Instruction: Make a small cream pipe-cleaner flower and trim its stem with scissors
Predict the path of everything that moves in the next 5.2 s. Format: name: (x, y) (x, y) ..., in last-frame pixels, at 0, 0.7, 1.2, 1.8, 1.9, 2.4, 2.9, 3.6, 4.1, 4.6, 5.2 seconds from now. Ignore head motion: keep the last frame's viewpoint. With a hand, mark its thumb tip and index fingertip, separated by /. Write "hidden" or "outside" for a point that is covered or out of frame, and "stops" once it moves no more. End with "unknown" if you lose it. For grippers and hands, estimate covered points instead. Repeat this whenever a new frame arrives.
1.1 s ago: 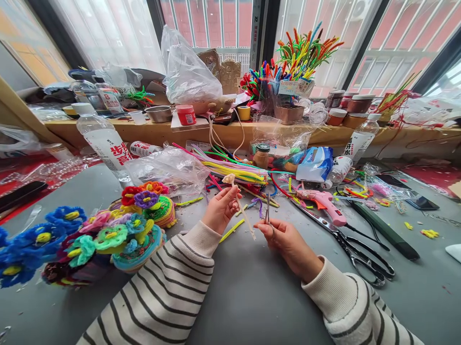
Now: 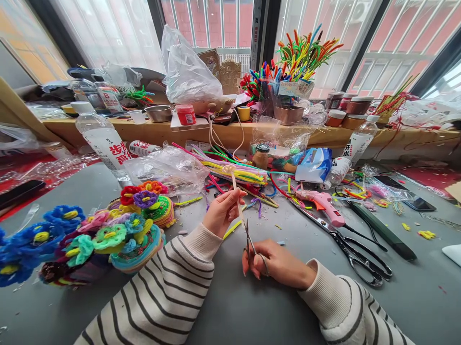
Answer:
left hand: (241, 191)/(246, 195) (246, 193)/(249, 199) (242, 190)/(245, 196) (240, 190)/(246, 196) (239, 189)/(245, 195) (238, 189)/(244, 197) (244, 192)/(249, 202) (249, 196)/(254, 206) (248, 194)/(252, 205) (244, 194)/(251, 195) (246, 195)/(252, 194)
right hand: (253, 256)/(246, 275) (248, 253)/(254, 274) (243, 252)/(260, 267) (244, 250)/(256, 271) (244, 248)/(256, 270) (248, 247)/(258, 271) (250, 257)/(253, 276) (249, 255)/(255, 277) (250, 251)/(258, 275) (246, 250)/(263, 271) (256, 256)/(255, 278)

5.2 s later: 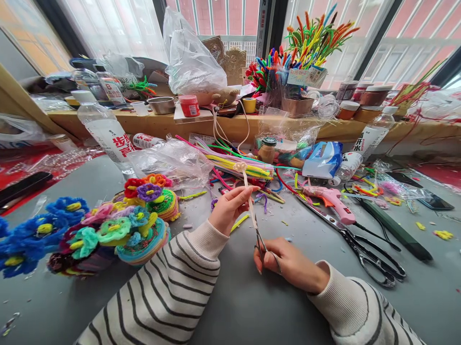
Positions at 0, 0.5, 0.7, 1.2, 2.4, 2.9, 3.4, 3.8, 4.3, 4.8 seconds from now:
cream pipe-cleaner flower: (249, 194) (254, 195) (252, 194) (250, 194) (249, 193) (255, 196) (251, 194) (248, 193) (252, 195) (257, 200)
left hand: (253, 190)/(258, 189) (260, 197)/(263, 200) (259, 195)/(262, 198) (254, 190)/(261, 188) (251, 189)/(256, 187) (259, 195)/(262, 194) (255, 193)/(258, 193) (251, 190)/(253, 189) (256, 194)/(260, 194) (261, 197)/(263, 200)
right hand: (264, 253)/(262, 274) (262, 250)/(262, 271) (258, 247)/(264, 269) (255, 244)/(268, 265) (260, 252)/(262, 271) (262, 250)/(263, 271) (257, 246)/(271, 267) (256, 243)/(274, 264) (263, 251)/(263, 275) (269, 252)/(263, 273)

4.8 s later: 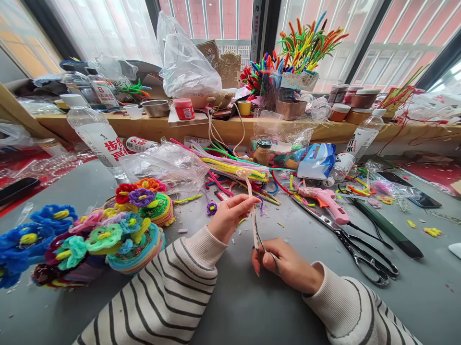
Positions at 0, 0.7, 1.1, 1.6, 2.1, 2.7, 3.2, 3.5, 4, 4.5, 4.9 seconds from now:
cream pipe-cleaner flower: (252, 203) (250, 201) (247, 200) (253, 205) (252, 203) (250, 202) (246, 200) (246, 198) (246, 197) (261, 206) (264, 204)
small metal scissors: (260, 246) (259, 242) (259, 239) (261, 248) (260, 244) (260, 240) (263, 234) (276, 222) (280, 220) stops
left hand: (256, 200)/(258, 203) (254, 199)/(257, 201) (250, 196)/(254, 198) (256, 201)/(258, 208) (258, 203)/(258, 201) (254, 200)/(256, 200) (249, 196)/(252, 196) (247, 195)/(251, 195) (254, 198)/(257, 202) (259, 212)/(256, 209) (235, 222)/(239, 219)
right hand: (265, 256)/(259, 277) (257, 249)/(266, 271) (255, 248)/(270, 268) (267, 256)/(262, 276) (260, 250)/(264, 274) (254, 248)/(269, 269) (257, 240)/(268, 265) (275, 227)/(271, 253) (269, 221)/(264, 236) (263, 226)/(259, 229) (266, 223)/(262, 226)

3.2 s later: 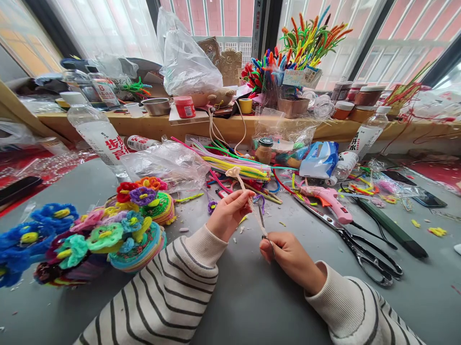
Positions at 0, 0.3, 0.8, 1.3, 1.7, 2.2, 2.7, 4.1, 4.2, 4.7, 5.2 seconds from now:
cream pipe-cleaner flower: (248, 198) (247, 197) (248, 196) (263, 204) (266, 203) (266, 204) (264, 205) (249, 193) stops
small metal scissors: (265, 233) (278, 221) (282, 220) (283, 222) (285, 220) (285, 221) (282, 221) (274, 223) (266, 233) (259, 244) (258, 245)
short yellow pipe-cleaner piece: (243, 220) (243, 220) (243, 220) (241, 219) (241, 218) (240, 195) hidden (246, 223) stops
left hand: (250, 195)/(254, 195) (249, 194)/(252, 193) (255, 197)/(258, 201) (261, 211)/(257, 208) (236, 221)/(241, 217) (237, 200)/(241, 194) (269, 217)/(263, 215) (257, 203)/(258, 201) (253, 199)/(255, 196) stops
right hand: (259, 240)/(270, 265) (277, 226)/(273, 253) (271, 220)/(265, 235) (265, 225)/(261, 228) (268, 222)/(263, 225) (267, 223)/(263, 226) (265, 224)/(259, 228) (268, 229)/(257, 248) (269, 241)/(254, 263) (273, 263)/(259, 289) (267, 265)/(265, 285)

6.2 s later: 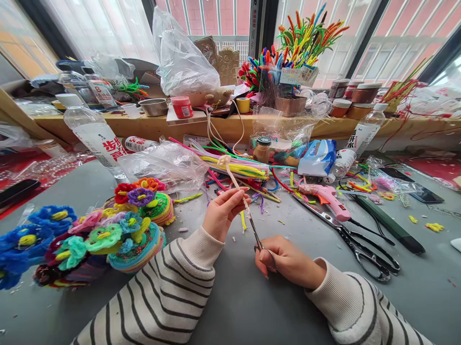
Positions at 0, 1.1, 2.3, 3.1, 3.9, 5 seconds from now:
cream pipe-cleaner flower: (238, 188) (233, 185) (239, 187) (244, 188) (236, 185) (262, 201)
small metal scissors: (259, 242) (260, 238) (261, 242) (260, 246) (261, 240) (280, 217)
left hand: (244, 194)/(246, 189) (240, 192)/(243, 188) (243, 194)/(248, 193) (248, 197)/(252, 197) (243, 194)/(246, 192) (256, 215)/(259, 210)
right hand: (259, 253)/(267, 279) (256, 247)/(271, 273) (261, 255)/(265, 278) (254, 261)/(270, 275) (254, 247)/(272, 271) (265, 227)/(266, 230)

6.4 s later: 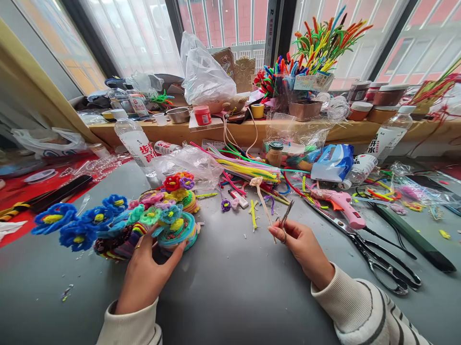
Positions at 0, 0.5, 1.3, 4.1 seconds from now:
turquoise striped pipe-cleaner flower pot: (175, 231) (173, 234) (167, 241) (162, 224)
left hand: (183, 239)/(162, 222) (190, 237)/(162, 224) (178, 244)/(160, 236) (168, 231)/(84, 242)

